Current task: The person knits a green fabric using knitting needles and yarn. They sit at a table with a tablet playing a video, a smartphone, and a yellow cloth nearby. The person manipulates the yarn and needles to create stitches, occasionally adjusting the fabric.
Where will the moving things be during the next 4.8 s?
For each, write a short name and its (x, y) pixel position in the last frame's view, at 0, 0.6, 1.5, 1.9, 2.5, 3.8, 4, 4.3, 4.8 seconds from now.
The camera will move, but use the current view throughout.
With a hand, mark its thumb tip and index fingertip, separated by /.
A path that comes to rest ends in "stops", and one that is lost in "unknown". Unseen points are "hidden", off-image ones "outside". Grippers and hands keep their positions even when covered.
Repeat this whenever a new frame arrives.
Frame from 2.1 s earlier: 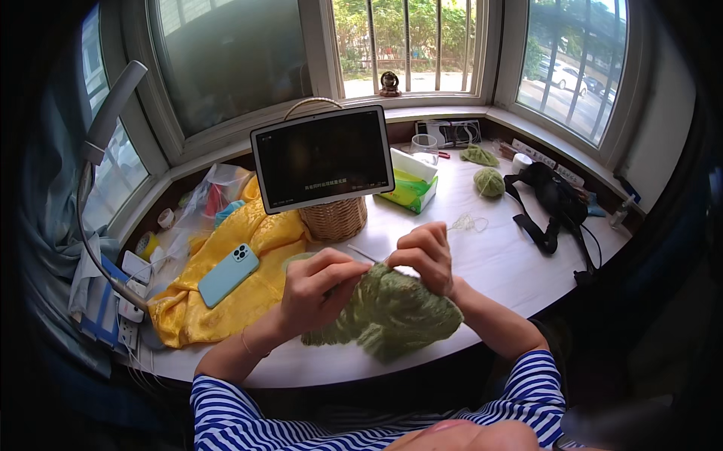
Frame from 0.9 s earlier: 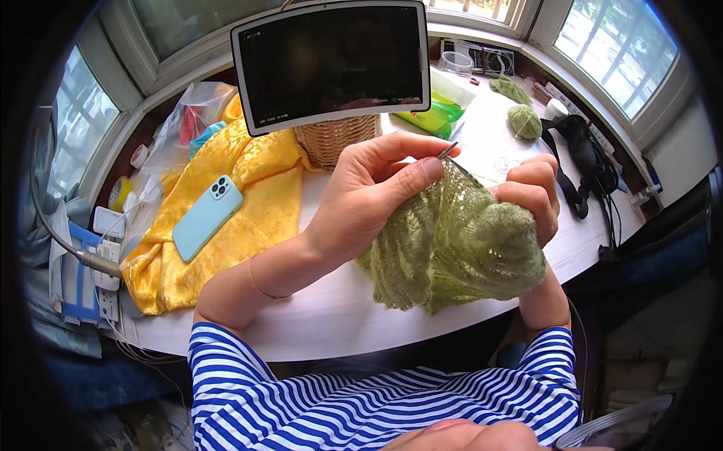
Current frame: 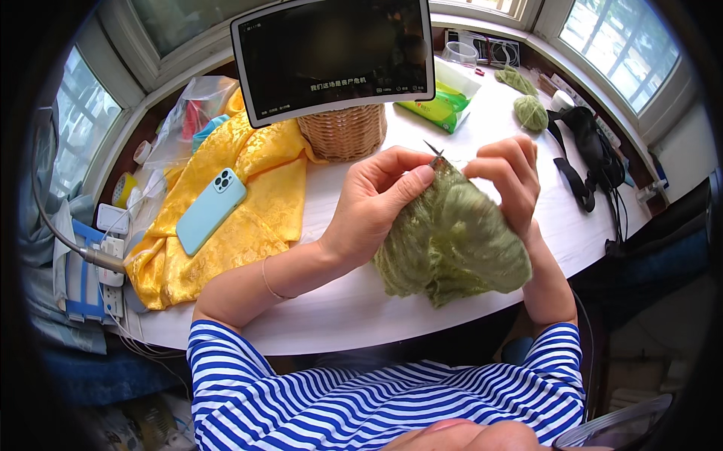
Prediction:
green knitted fabric on circular needles: (450, 237) (454, 240) (452, 241) (449, 253) (455, 242) (451, 250) (448, 252) (449, 264) (451, 236)
left hand: (429, 172)/(439, 167) (423, 167)/(429, 151) (425, 169)/(436, 155) (441, 193)/(451, 183) (424, 171)/(434, 159) (439, 181)/(438, 187) (437, 180)/(445, 176) (445, 204)/(459, 195) (427, 164)/(439, 151)
right hand: (451, 197)/(468, 166) (452, 198)/(463, 166) (461, 204)/(482, 183) (446, 226)/(455, 170) (450, 210)/(458, 176) (459, 218)/(472, 190) (455, 234)/(471, 169) (448, 266)/(445, 166) (482, 190)/(479, 162)

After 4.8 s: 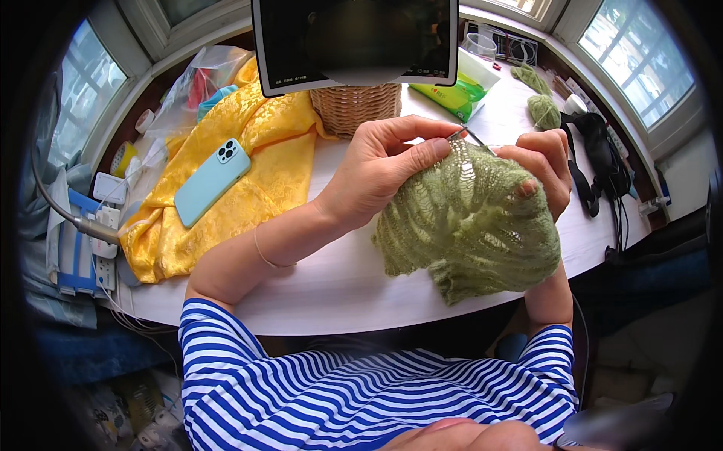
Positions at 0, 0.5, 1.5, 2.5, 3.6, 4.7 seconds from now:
green knitted fabric on circular needles: (465, 223) (464, 228) (463, 224) (459, 243) (452, 250) (465, 235)
left hand: (448, 147)/(460, 137) (448, 162)/(462, 154) (446, 155)/(455, 151) (458, 184)/(471, 176) (458, 202)/(470, 193) (459, 173)/(473, 162)
right hand: (503, 179)/(498, 152) (487, 189)/(486, 156) (485, 175)/(487, 147) (455, 224)/(479, 146) (444, 237)/(458, 147) (482, 191)/(501, 163)

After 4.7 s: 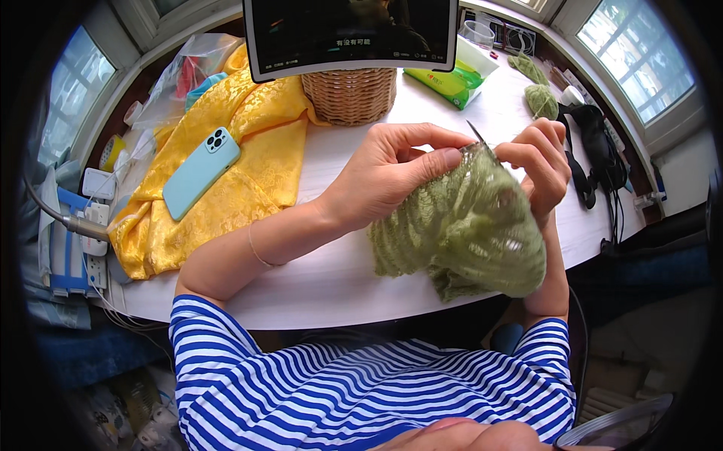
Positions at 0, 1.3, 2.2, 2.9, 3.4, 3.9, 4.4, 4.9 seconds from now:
left hand: (458, 160)/(472, 150) (447, 145)/(455, 128) (458, 165)/(471, 142) (441, 133)/(448, 120) (452, 157)/(457, 137) (451, 158)/(465, 154) (439, 136)/(446, 123) (455, 166)/(463, 157)
right hand: (482, 180)/(500, 151) (467, 177)/(490, 138) (471, 177)/(493, 157) (479, 171)/(500, 157) (464, 182)/(491, 137) (466, 176)/(490, 155) (480, 172)/(499, 160) (456, 189)/(483, 129)

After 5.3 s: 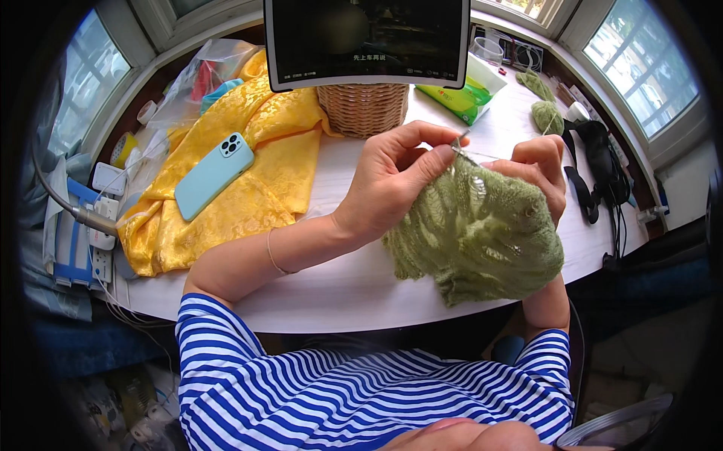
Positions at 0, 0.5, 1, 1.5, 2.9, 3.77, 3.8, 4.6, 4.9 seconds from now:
green knitted fabric on circular needles: (472, 231) (470, 229) (471, 230) (476, 242) (434, 250) (346, 284) (349, 290) (327, 263) (326, 250)
left hand: (451, 159)/(462, 148) (451, 153)/(462, 143) (447, 162)/(453, 158) (451, 173)/(458, 166) (349, 106)/(358, 118) (124, 321)/(158, 298) (164, 316)/(194, 286) (207, 248)/(216, 237) (197, 249)/(206, 240)
right hand: (468, 200)/(487, 167) (486, 189)/(510, 179) (477, 183)/(494, 173) (481, 180)/(487, 157) (462, 238)/(468, 228) (393, 206)/(373, 179) (390, 208)/(368, 176) (578, 119)/(562, 118) (547, 146)/(560, 175)

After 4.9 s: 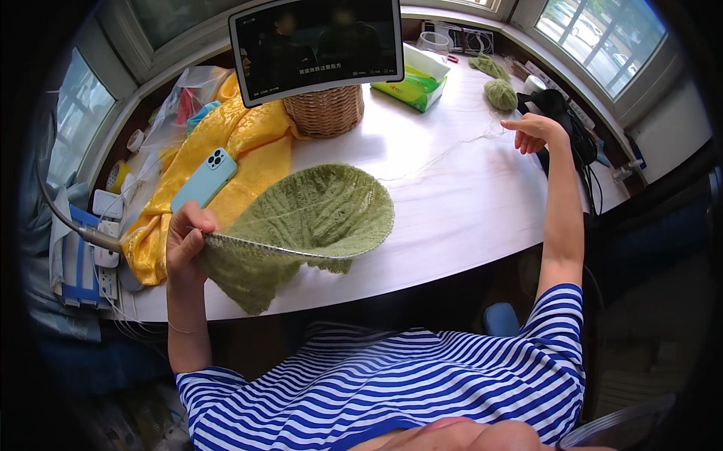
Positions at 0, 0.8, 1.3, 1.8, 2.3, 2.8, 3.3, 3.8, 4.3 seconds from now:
green knitted fabric on circular needles: (299, 228) (325, 212) (339, 206) (336, 208) (329, 203) (328, 186) (330, 181) (334, 172) (368, 174)
left hand: (196, 235)/(202, 231) (323, 238)/(333, 226) (339, 255)/(348, 249) (341, 251)/(345, 242) (339, 240)/(346, 237) (371, 184)/(371, 177) (382, 178)/(380, 162) (372, 185)/(355, 192) (337, 164)/(318, 171)
right hand: (502, 120)/(520, 145) (421, 180)/(435, 261) (484, 45)/(469, 97) (458, 101)/(455, 144) (463, 160)/(457, 246) (364, 200)/(354, 140) (385, 180)/(395, 170) (386, 183)/(400, 172) (441, 131)/(444, 132)

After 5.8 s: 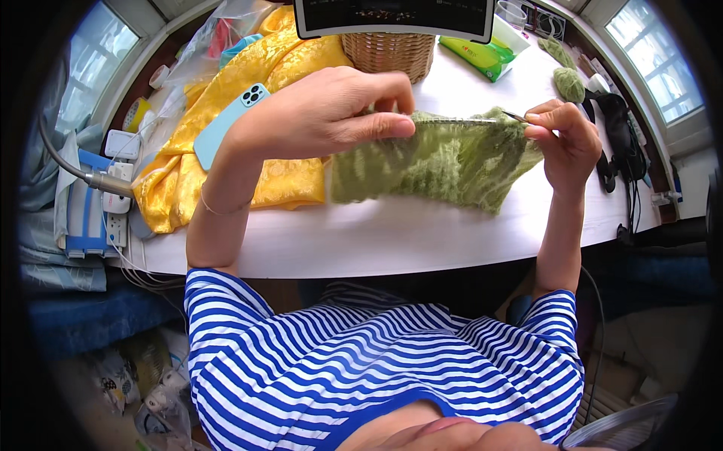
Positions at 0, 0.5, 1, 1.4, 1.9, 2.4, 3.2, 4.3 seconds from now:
green knitted fabric on circular needles: (435, 160) (432, 166) (433, 155) (425, 166) (423, 151) (398, 131) (489, 110) (452, 139)
left hand: (415, 126)/(372, 124) (415, 144)/(392, 138) (431, 141)/(412, 136) (434, 142)/(397, 143) (444, 159)/(413, 141) (454, 203)/(444, 188) (474, 227)/(471, 175) (428, 198)/(446, 157)
right hand: (515, 131)/(534, 123) (498, 154)/(521, 147) (488, 153)/(508, 143) (492, 147)/(516, 144) (467, 162)/(491, 151) (451, 190)/(474, 174) (606, 134)/(599, 140) (552, 135)/(568, 133)

